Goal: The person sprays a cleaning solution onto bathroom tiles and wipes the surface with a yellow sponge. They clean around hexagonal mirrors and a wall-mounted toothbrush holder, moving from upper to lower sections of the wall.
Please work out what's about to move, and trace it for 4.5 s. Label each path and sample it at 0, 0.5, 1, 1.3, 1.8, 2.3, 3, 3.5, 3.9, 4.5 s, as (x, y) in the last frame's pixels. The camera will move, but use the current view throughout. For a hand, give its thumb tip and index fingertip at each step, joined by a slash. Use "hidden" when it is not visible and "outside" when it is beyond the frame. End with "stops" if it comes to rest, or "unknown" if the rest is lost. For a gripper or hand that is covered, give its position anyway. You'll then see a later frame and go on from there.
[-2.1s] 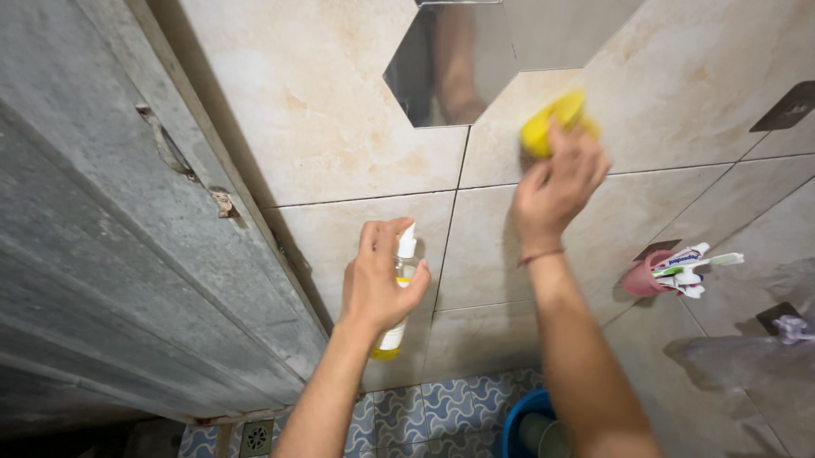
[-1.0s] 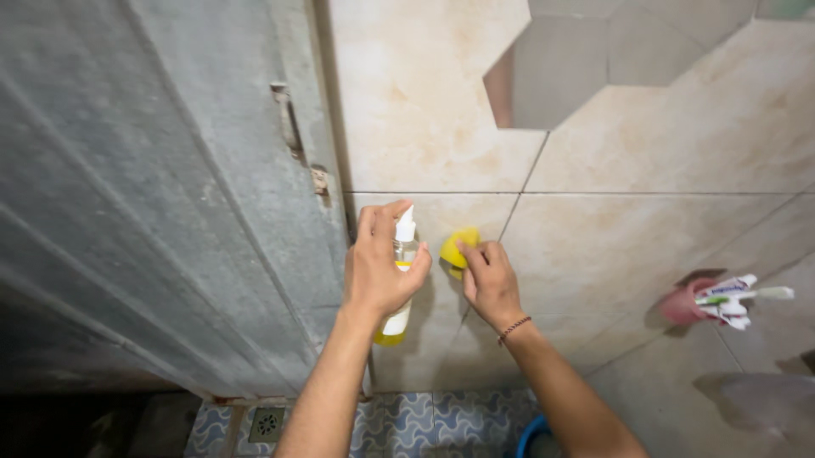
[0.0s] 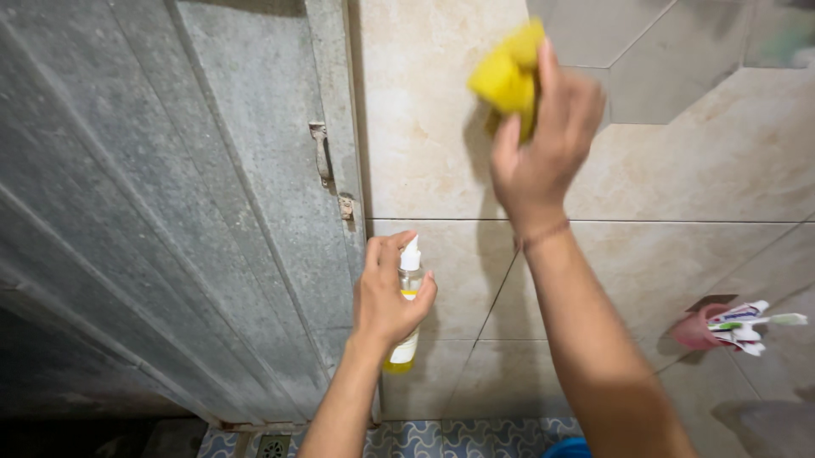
yellow sponge: (508, 79) (428, 253) (540, 190) (509, 296) (562, 209) (548, 64) (507, 105) (426, 217) (434, 138) outside
spray bottle of yellow liquid: (405, 307) (394, 310) (451, 314) (476, 309) (465, 314) (430, 310) (410, 314) (399, 305) (385, 307) (371, 298)
left hand: (429, 273)/(409, 233) (415, 276)/(394, 236) (474, 282)/(459, 242) (501, 280)/(486, 239) (489, 281)/(474, 240) (453, 277)/(434, 237) (437, 280)/(418, 237) (425, 267)/(404, 222) (409, 269)/(386, 225) (392, 262)/(368, 219)
right hand: (515, 127)/(538, 70) (426, 281)/(406, 261) (543, 215)/(528, 183) (520, 311)/(500, 289) (570, 231)/(572, 197) (566, 117)/(569, 64) (538, 145)/(519, 97) (461, 232)/(430, 201) unknown

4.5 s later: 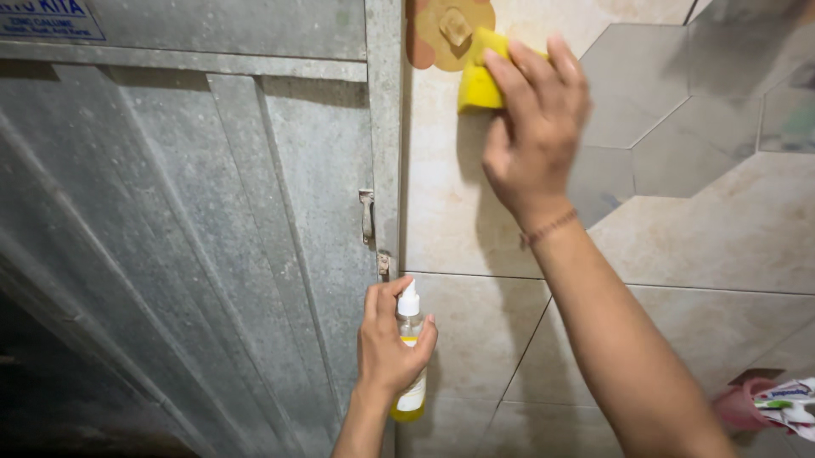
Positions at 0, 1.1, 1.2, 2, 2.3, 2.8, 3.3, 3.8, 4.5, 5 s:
yellow sponge: (485, 73) (524, 164) (497, 223) (524, 240) outside outside outside outside outside outside
spray bottle of yellow liquid: (409, 351) (432, 373) (442, 370) (498, 330) (560, 214) (579, 203) (588, 189) (677, 187) outside outside
left hand: (428, 318)/(407, 279) (453, 337)/(433, 296) (464, 334)/(444, 292) (525, 299)/(510, 252) (596, 193)/(599, 131) (610, 188)/(624, 122) (617, 172)/(629, 110) (708, 162)/(736, 94) outside outside
right hand: (509, 133)/(494, 83) (543, 195)/(510, 163) (515, 257)/(487, 229) (537, 257)/(523, 233) outside outside unknown

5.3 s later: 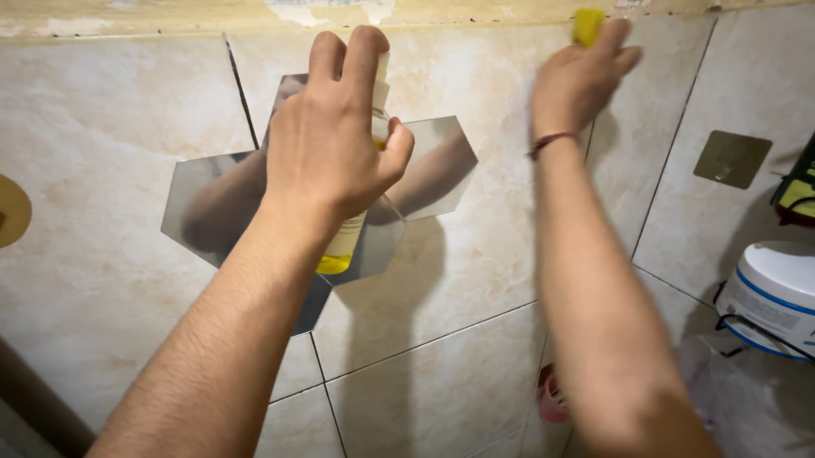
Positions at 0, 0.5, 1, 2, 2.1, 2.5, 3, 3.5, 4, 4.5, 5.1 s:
yellow sponge: (588, 27) (431, 105) (597, 72) (551, 83) (528, 111) (675, 110) (594, 93) (607, 107) (620, 121) (585, 156) (485, 167)
spray bottle of yellow liquid: (357, 165) (403, 155) (415, 157) (488, 154) (491, 160) (435, 179) (428, 187) (421, 177) (398, 183) (425, 193) (426, 210)
left hand: (391, 121)/(376, 48) (450, 108)/(438, 28) (460, 116)/(456, 45) (544, 121)/(545, 46) (548, 124)/(551, 49) (486, 145)/(482, 76) (474, 149)/(467, 83) (473, 144)/(461, 72) (447, 144)/(438, 79) (478, 155)/(473, 89) (475, 172)/(464, 110)
right hand: (583, 53)/(611, 17) (448, 140)/(442, 118) (580, 97)/(611, 73) (535, 122)/(552, 84) (539, 143)/(536, 116) (649, 124)/(663, 113) (603, 114)/(616, 81) (477, 175)/(480, 138) (614, 138)/(635, 109) (593, 182)/(596, 152) (495, 190)/(482, 160)

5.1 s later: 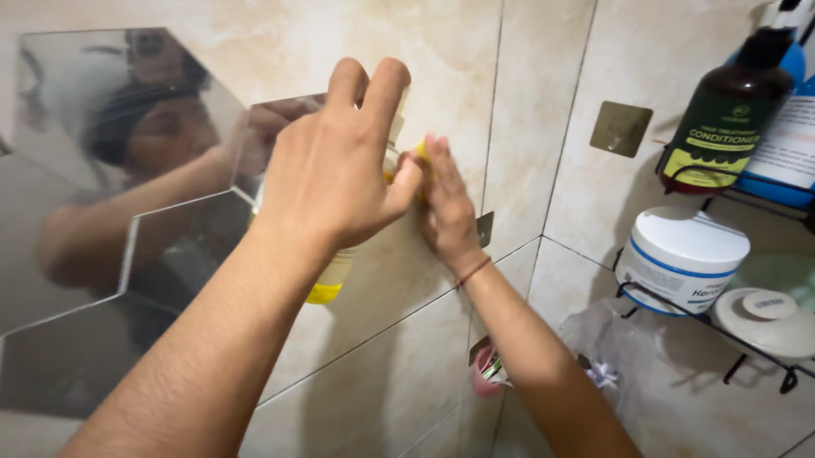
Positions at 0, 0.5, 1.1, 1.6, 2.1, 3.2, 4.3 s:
yellow sponge: (422, 153) (578, 65) (569, 143) (558, 250) (522, 189) (470, 320) (557, 271)
spray bottle of yellow liquid: (353, 204) (388, 168) (421, 154) (448, 160) (451, 167) (459, 161) (482, 178)
left hand: (409, 158)/(394, 82) (428, 135)/(409, 55) (446, 117)/(429, 73) (471, 123)/(463, 83) (475, 125)/(462, 82) (473, 127)/(461, 106) (494, 143)/(488, 131)
right hand: (434, 178)/(418, 145) (575, 99)/(582, 49) (564, 155)/(579, 131) (548, 250)/(564, 243) (517, 213)/(524, 189) (470, 341)/(487, 310) (545, 279)/(561, 271)

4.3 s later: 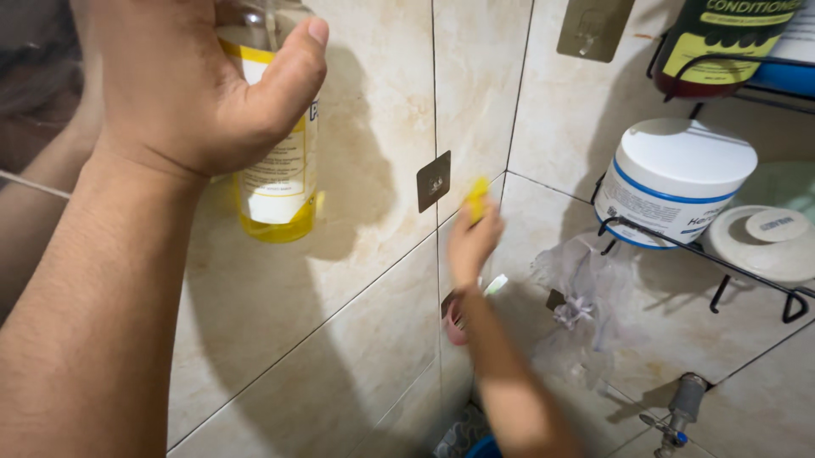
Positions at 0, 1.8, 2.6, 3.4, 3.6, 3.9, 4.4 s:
yellow sponge: (476, 200) (435, 276) (418, 394) outside (362, 443) outside outside
spray bottle of yellow liquid: (273, 112) (293, 193) outside outside outside outside outside
left hand: (272, 49)/(251, 28) (339, 173)/(311, 133) outside/(353, 431) outside outside outside outside
right hand: (464, 212)/(481, 199) (436, 273)/(445, 276) (420, 382)/(425, 384) outside (354, 450)/(366, 442) outside outside

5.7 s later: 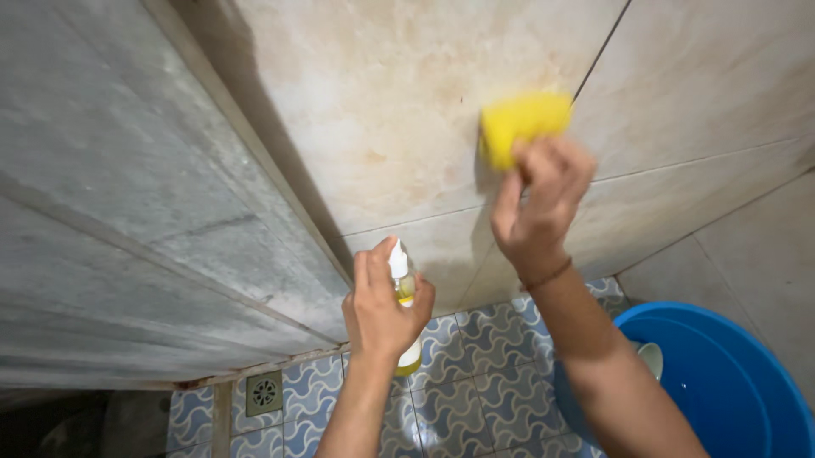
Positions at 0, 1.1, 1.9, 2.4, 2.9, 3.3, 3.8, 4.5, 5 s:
yellow sponge: (523, 126) (481, 214) (579, 141) (557, 236) (508, 259) (599, 193) (610, 216) (606, 243) (572, 229)
spray bottle of yellow liquid: (405, 309) (437, 300) (464, 292) (469, 307) (456, 319) (493, 319) (541, 318) (509, 333) (487, 306)
left hand: (419, 277)/(391, 237) (454, 266)/(432, 224) (480, 263)/(462, 221) (487, 278)/(471, 238) (474, 292)/(456, 253) (508, 294)/(495, 251) (567, 294)/(568, 253) (543, 299)/(546, 269) (509, 281)/(507, 243)
right hand: (505, 188)/(504, 168) (493, 233)/(475, 208) (567, 189)/(570, 159) (551, 246)/(558, 234) (507, 268)/(506, 260) (582, 220)/(596, 201) (613, 232)/(625, 228) (618, 249)/(628, 244) (572, 241)/(587, 231)

